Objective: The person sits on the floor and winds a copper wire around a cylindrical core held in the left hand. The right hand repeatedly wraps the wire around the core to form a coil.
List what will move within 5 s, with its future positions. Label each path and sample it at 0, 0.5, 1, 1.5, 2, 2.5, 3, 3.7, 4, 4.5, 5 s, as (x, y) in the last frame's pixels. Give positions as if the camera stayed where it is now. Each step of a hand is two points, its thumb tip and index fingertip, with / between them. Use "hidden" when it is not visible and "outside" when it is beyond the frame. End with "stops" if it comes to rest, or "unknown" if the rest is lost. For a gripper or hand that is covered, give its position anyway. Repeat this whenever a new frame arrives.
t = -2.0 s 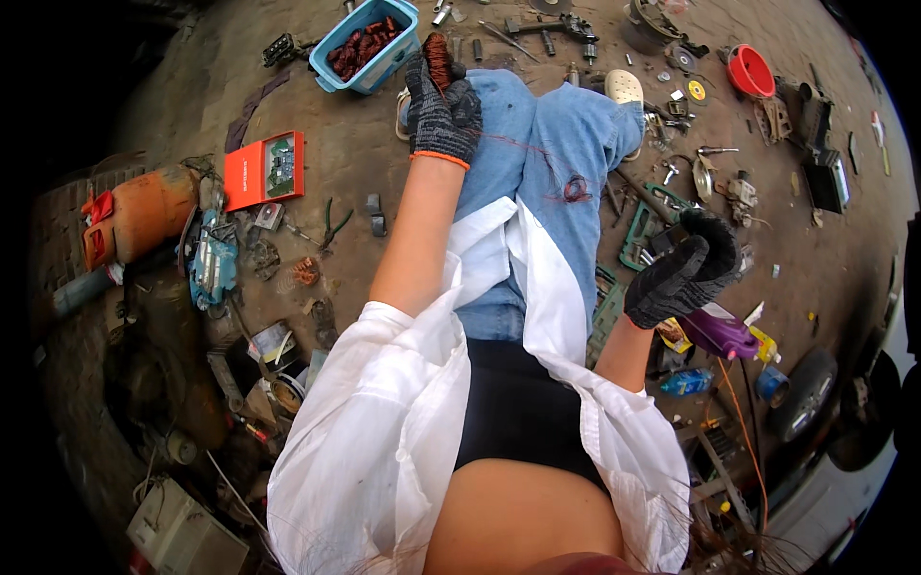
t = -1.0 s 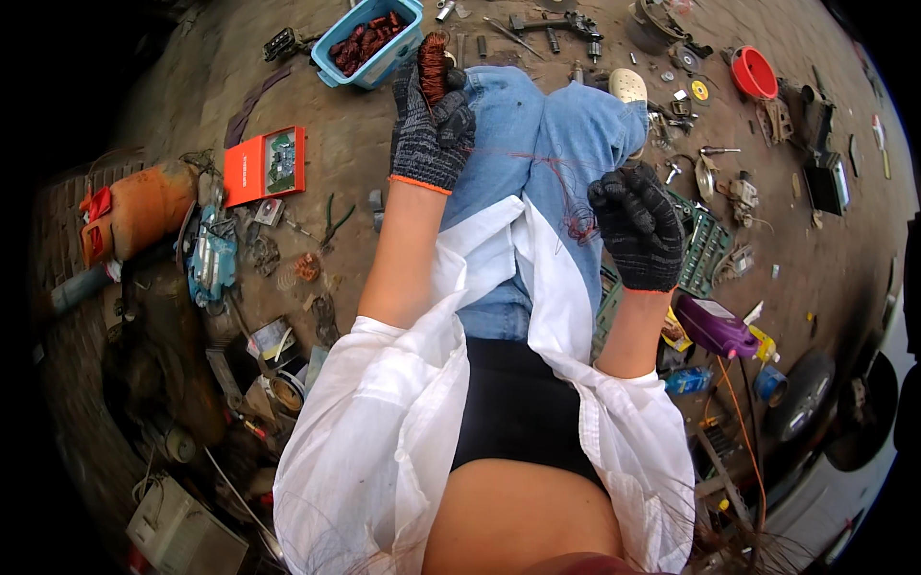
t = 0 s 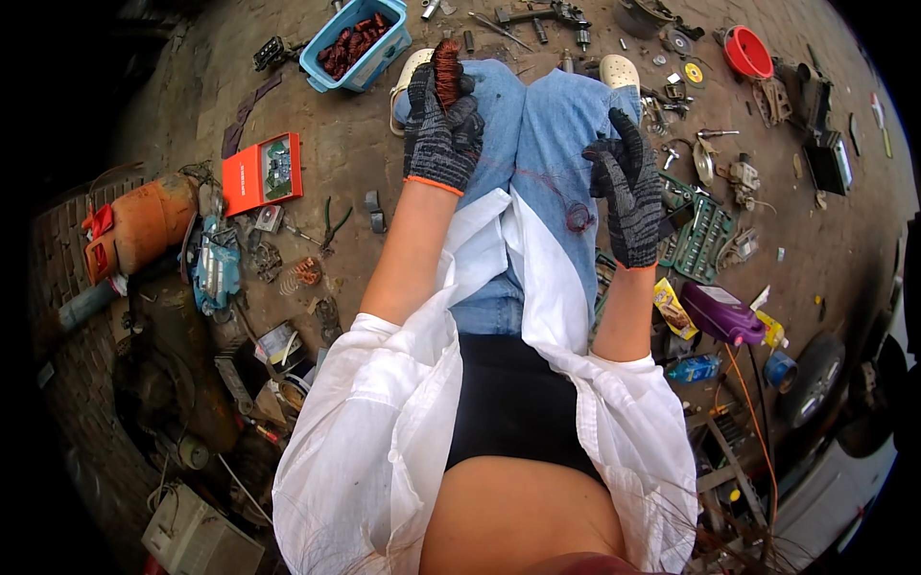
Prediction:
wound copper wire coil: (446, 73) (437, 73) (408, 68) (377, 80) (388, 90) (456, 152) (463, 141) (468, 143) (466, 143) (476, 159) (464, 153)
loose thin copper wire strand: (577, 216) (559, 223) (614, 197) (517, 220) (563, 169) (625, 164) (603, 166) (550, 189) (539, 186) (536, 191) (565, 193)
left hand: (424, 65)/(450, 68) (415, 65)/(444, 59) (381, 65)/(418, 58) (352, 79)/(392, 70) (366, 87)/(405, 82) (431, 137)/(471, 141) (439, 127)/(464, 128) (446, 132)/(470, 132) (446, 132)/(472, 133) (450, 151)/(475, 146) (441, 147)/(466, 144)
right hand: (606, 153)/(618, 117) (604, 226)/(611, 213) (634, 198)/(635, 192) (547, 228)/(548, 204) (605, 170)/(607, 157) (610, 169)/(623, 132) (638, 132)/(651, 129) (557, 199)/(573, 182) (552, 191)/(567, 181) (554, 190)/(567, 183) (592, 198)/(601, 189)

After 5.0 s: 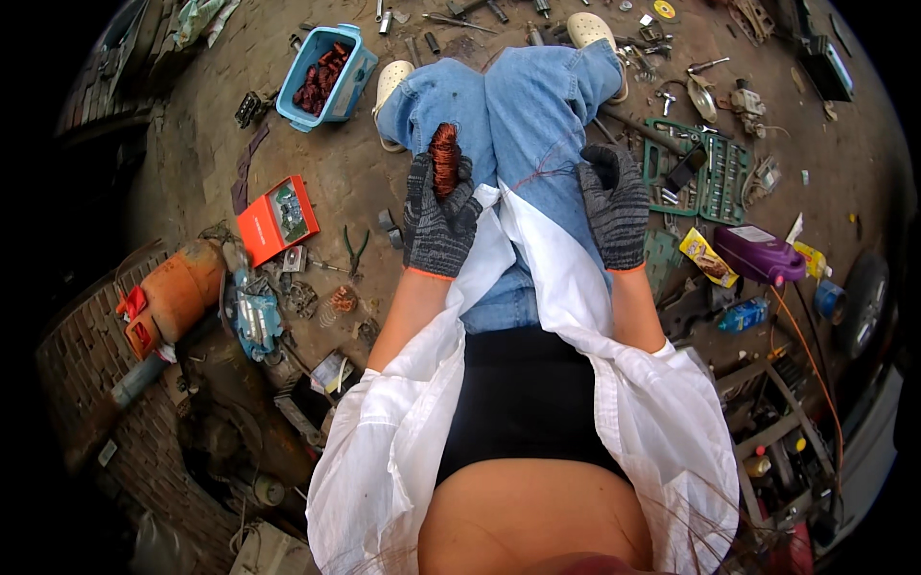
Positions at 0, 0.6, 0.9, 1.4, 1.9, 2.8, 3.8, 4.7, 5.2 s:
wound copper wire coil: (443, 158) (445, 158) (453, 159) (438, 171) (447, 150) (437, 145) (400, 141) (424, 148) (408, 150)
loose thin copper wire strand: (554, 170) (529, 177) (518, 176) (566, 175) (565, 167) (529, 193) (529, 174) (490, 178) (504, 177)
left hand: (419, 159)/(443, 148) (419, 152)/(451, 146) (430, 155)/(456, 147) (407, 164)/(433, 156) (421, 143)/(449, 141) (414, 142)/(445, 134) (373, 141)/(407, 128) (393, 145)/(432, 136) (380, 147)/(419, 136)
right hand: (583, 168)/(590, 156) (547, 176)/(556, 165) (538, 171)/(548, 160) (595, 159)/(608, 150) (611, 140)/(623, 125) (552, 202)/(554, 190) (559, 169)/(560, 147) (505, 186)/(506, 164) (516, 176)/(521, 153)

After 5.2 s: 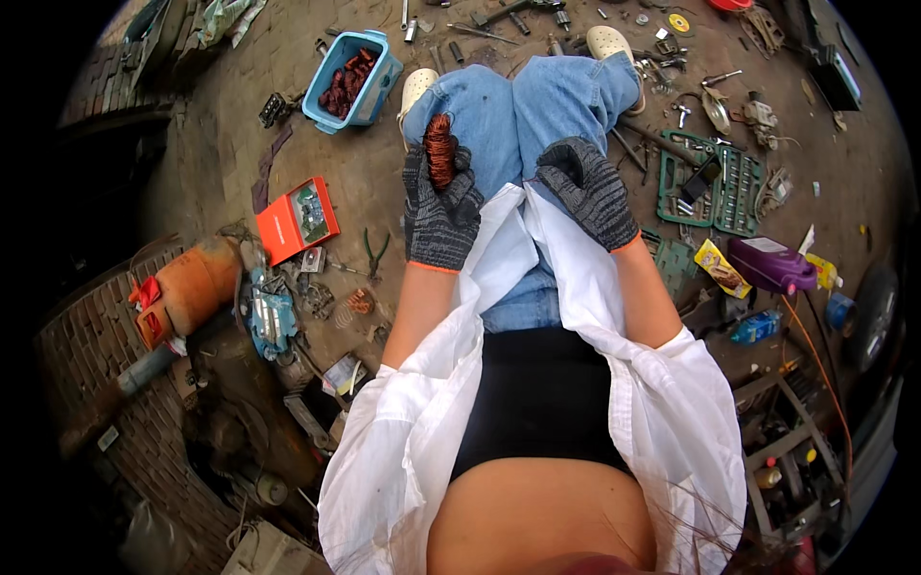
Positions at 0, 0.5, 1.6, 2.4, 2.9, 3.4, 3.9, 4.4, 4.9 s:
wound copper wire coil: (439, 149) (450, 146) (449, 141) (447, 130) (445, 126) (494, 153) (479, 153) (461, 158) (418, 147)
loose thin copper wire strand: (530, 180) (512, 184) (509, 166) hidden hidden hidden hidden (534, 166) (526, 187)
left hand: (412, 145)/(450, 136) (421, 141)/(459, 133) (422, 137)/(453, 129) (423, 128)/(452, 123) (418, 120)/(450, 109) (471, 153)/(494, 136) (471, 157)/(485, 149) (437, 155)/(460, 148) (392, 145)/(425, 133)
right hand: (541, 179)/(546, 158) (539, 194)/(526, 177) (533, 172)/(522, 161) (535, 169)/(531, 155) (533, 193)/(539, 179) (533, 162)/(536, 150) (542, 159)/(534, 155) (561, 144)/(552, 138) (570, 223)/(551, 215)

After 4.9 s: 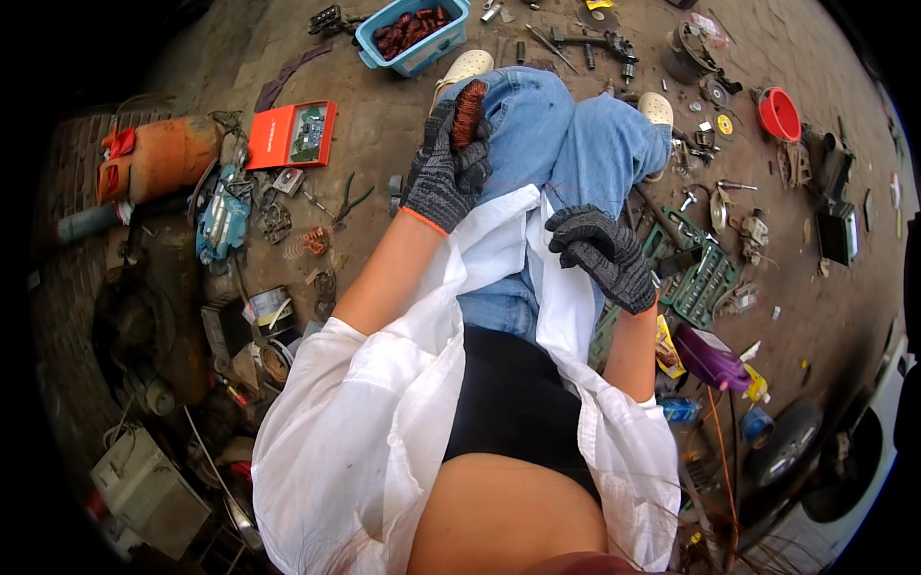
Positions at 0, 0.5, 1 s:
wound copper wire coil: (466, 115) (476, 100) (474, 52)
loose thin copper wire strand: (551, 197) (551, 165) (566, 254)
left hand: (446, 101)/(478, 106) (454, 86)/(484, 89) (445, 37)/(486, 49)
right hand: (575, 245)/(562, 231) (589, 151)/(582, 130) (566, 162)/(537, 164)

